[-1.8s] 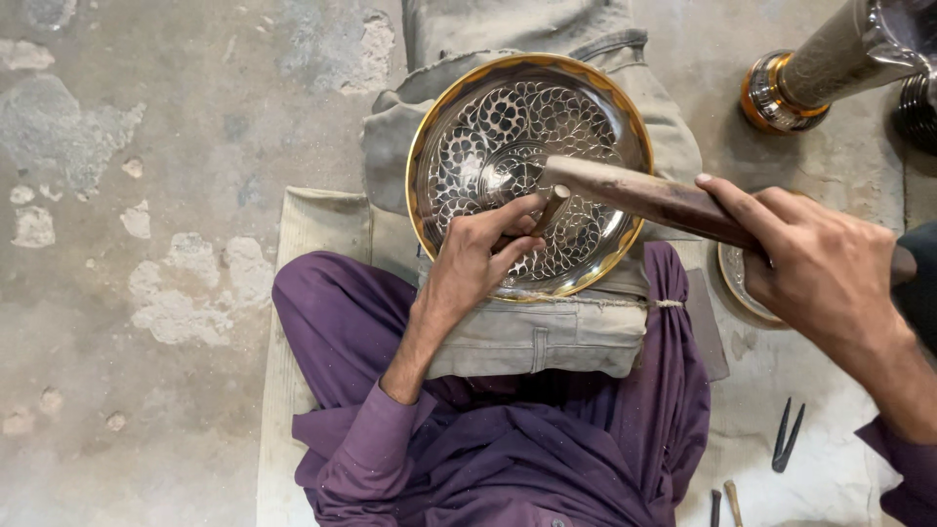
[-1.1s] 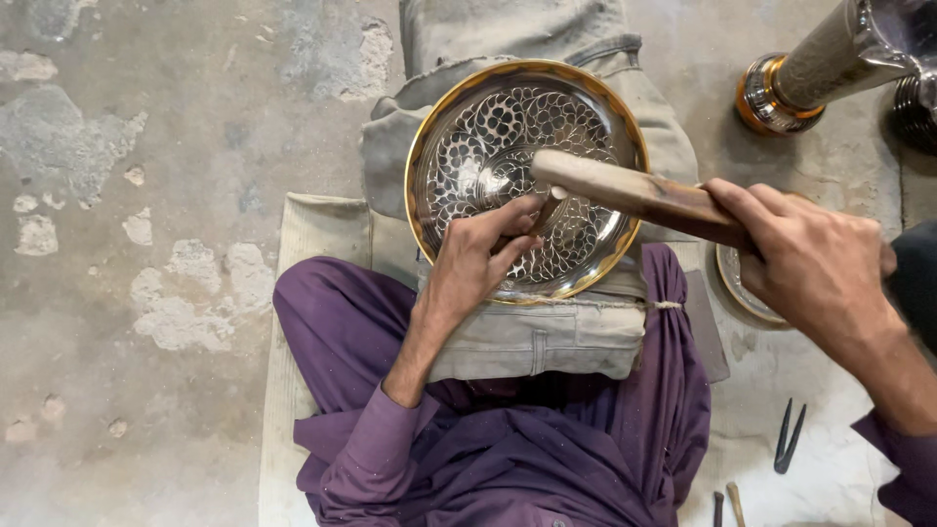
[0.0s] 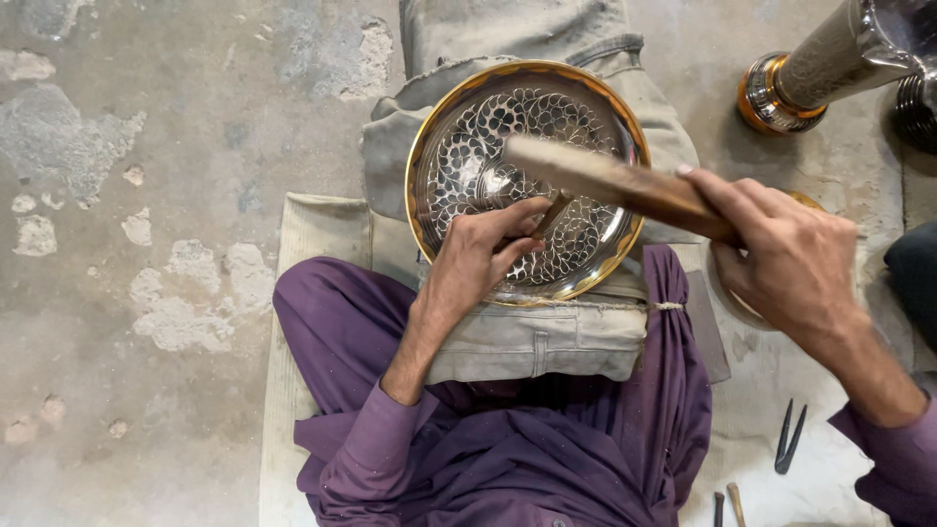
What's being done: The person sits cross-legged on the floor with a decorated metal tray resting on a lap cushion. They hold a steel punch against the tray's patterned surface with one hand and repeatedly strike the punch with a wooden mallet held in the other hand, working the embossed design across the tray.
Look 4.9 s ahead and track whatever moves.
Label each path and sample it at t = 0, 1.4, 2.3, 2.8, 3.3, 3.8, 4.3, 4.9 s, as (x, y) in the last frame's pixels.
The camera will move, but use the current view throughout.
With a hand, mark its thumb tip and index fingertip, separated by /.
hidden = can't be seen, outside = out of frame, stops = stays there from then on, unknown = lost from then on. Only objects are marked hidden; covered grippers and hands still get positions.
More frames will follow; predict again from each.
wooden mallet stick: (666, 196) (657, 205) (657, 207) (699, 163) (753, 131) (671, 203) (664, 206) (672, 210)
right hand: (708, 236)/(694, 173) (710, 245)/(699, 187) (705, 239)/(706, 193) (707, 243)/(723, 192) (703, 230)/(724, 200) (711, 234)/(712, 189) (703, 245)/(706, 201) (719, 245)/(701, 179)

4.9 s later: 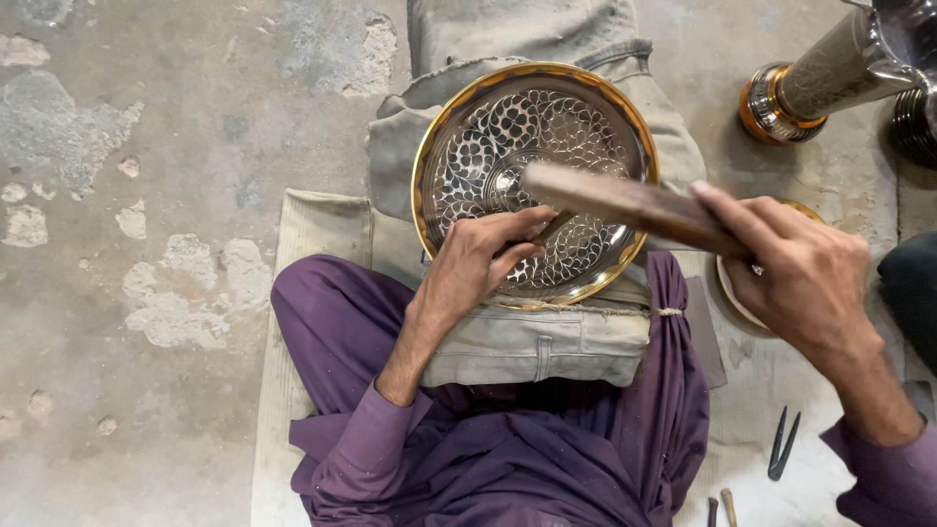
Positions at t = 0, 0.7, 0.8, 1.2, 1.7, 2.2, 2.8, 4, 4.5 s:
wooden mallet stick: (674, 217) (694, 207) (686, 209) (685, 227) (689, 236) (704, 221) (750, 209) (708, 232) (748, 214)
right hand: (720, 253)/(704, 187) (699, 263)/(725, 191) (700, 260)/(715, 191) (714, 254)/(707, 195) (718, 270)/(711, 212) (711, 260)/(728, 202) (719, 267)/(737, 217) (721, 265)/(734, 236) (723, 271)/(743, 234)

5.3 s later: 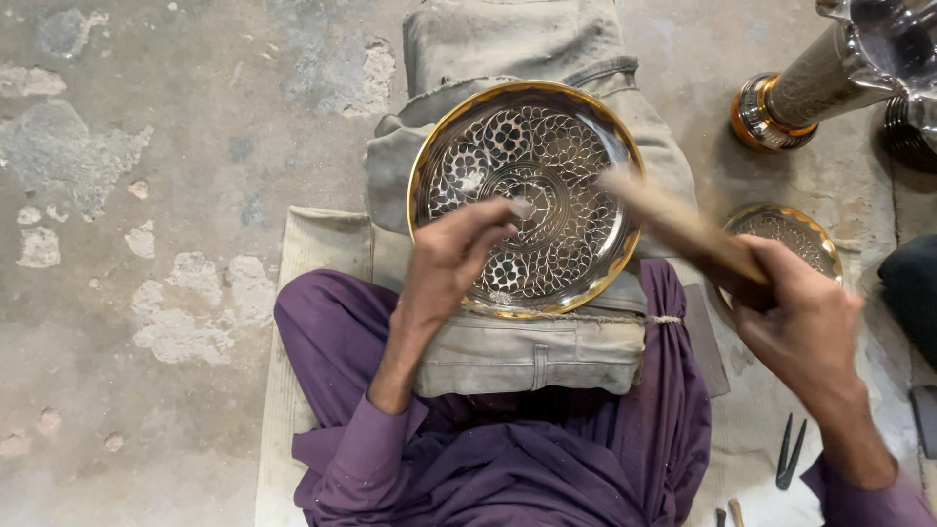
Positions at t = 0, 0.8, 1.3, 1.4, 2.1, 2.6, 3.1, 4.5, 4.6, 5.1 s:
wooden mallet stick: (703, 244) (777, 158) (641, 189) (631, 208) (631, 208) (637, 210) (666, 188) (669, 216) (683, 197) (685, 217)
steel punch: (512, 214) (545, 222) (546, 218) (546, 221) (548, 222) (550, 223) stops
left hand: (509, 231)/(519, 205) (528, 248)/(543, 205) (532, 248)/(545, 204) (532, 249)/(543, 204) (533, 247)/(547, 206) (536, 250)/(549, 204) (535, 250)/(552, 207) (533, 244)/(543, 200) stops
right hand: (725, 288)/(743, 253) (682, 285)/(708, 239) (672, 267)/(687, 211) (673, 260)/(685, 205) (683, 257)/(695, 204) (692, 258)/(706, 210) (693, 268)/(703, 222) (712, 253)/(697, 182) (714, 247)/(722, 169) (709, 276)/(709, 204)

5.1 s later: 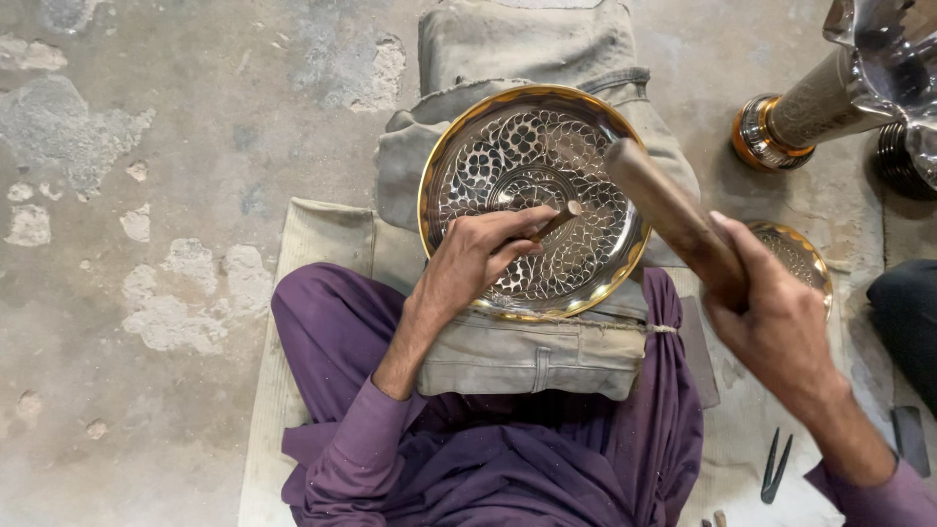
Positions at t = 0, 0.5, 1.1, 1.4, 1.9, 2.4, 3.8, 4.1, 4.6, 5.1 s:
wooden mallet stick: (685, 230) (769, 260) (691, 204) (687, 202) (677, 217) (675, 223) (712, 244) (679, 264) (676, 266) (690, 234)
left hand: (534, 249)/(551, 206) (538, 245)/(549, 201) (543, 244)/(552, 200) (541, 243)/(551, 197) (540, 243)/(553, 199) (541, 248)/(554, 205) (543, 248)/(567, 209) (542, 248)/(568, 212) (535, 251)/(566, 216) (533, 246)/(545, 201)
right hand: (707, 289)/(710, 218) (639, 323)/(652, 284) (718, 251)/(730, 182) (715, 250)/(706, 186) (716, 248)/(705, 181) (718, 260)/(707, 187) (707, 288)/(730, 226) (700, 295)/(721, 240) (710, 310)/(716, 254) (721, 284)/(731, 218)

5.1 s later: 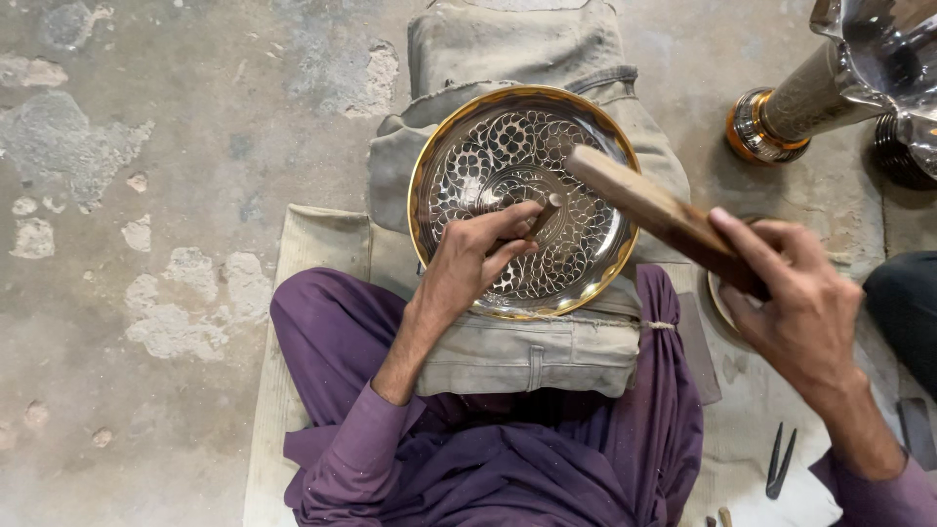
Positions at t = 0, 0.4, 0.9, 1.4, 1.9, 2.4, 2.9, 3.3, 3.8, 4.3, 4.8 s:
wooden mallet stick: (685, 230) (699, 229) (728, 236) (744, 236) (662, 278) (683, 244) (680, 265) (686, 253) (679, 288) stops
steel punch: (540, 220) (540, 219) (502, 220) (524, 257) (534, 268) (538, 267) (542, 268) (545, 268) (541, 273) stops
left hand: (529, 246)/(539, 201) (529, 245)/(536, 201) (503, 243)/(499, 205) (521, 288)/(520, 241) (524, 297)/(531, 252) (526, 297)/(535, 251) (528, 297)/(539, 253) stops
right hand: (717, 279)/(725, 212) (725, 253)/(705, 197) (721, 281)/(744, 229) (649, 332)/(667, 293) (681, 334)/(693, 265) (705, 306)/(703, 234) (705, 312)/(704, 247) (711, 299)/(720, 244) (712, 323)/(700, 264) (714, 322)/(693, 260) (712, 326)/(706, 266)

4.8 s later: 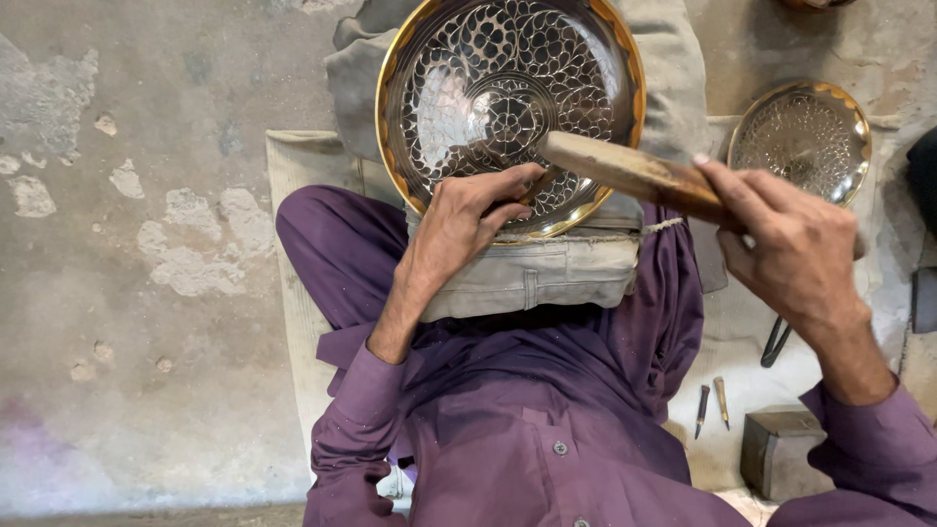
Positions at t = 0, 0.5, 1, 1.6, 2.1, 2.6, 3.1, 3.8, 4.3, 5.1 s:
wooden mallet stick: (685, 189) (708, 175) (685, 189) (680, 192) (686, 187) (693, 175) (696, 160) (702, 168) (700, 177) (692, 182)
right hand: (720, 221)/(719, 160) (718, 213)/(728, 152) (714, 223)/(719, 161) (715, 226)/(708, 165) (710, 225)/(712, 174) (708, 221)/(716, 152) (723, 206)/(724, 140) (727, 199)/(719, 137) (728, 208)/(718, 145) (722, 211)/(725, 150)

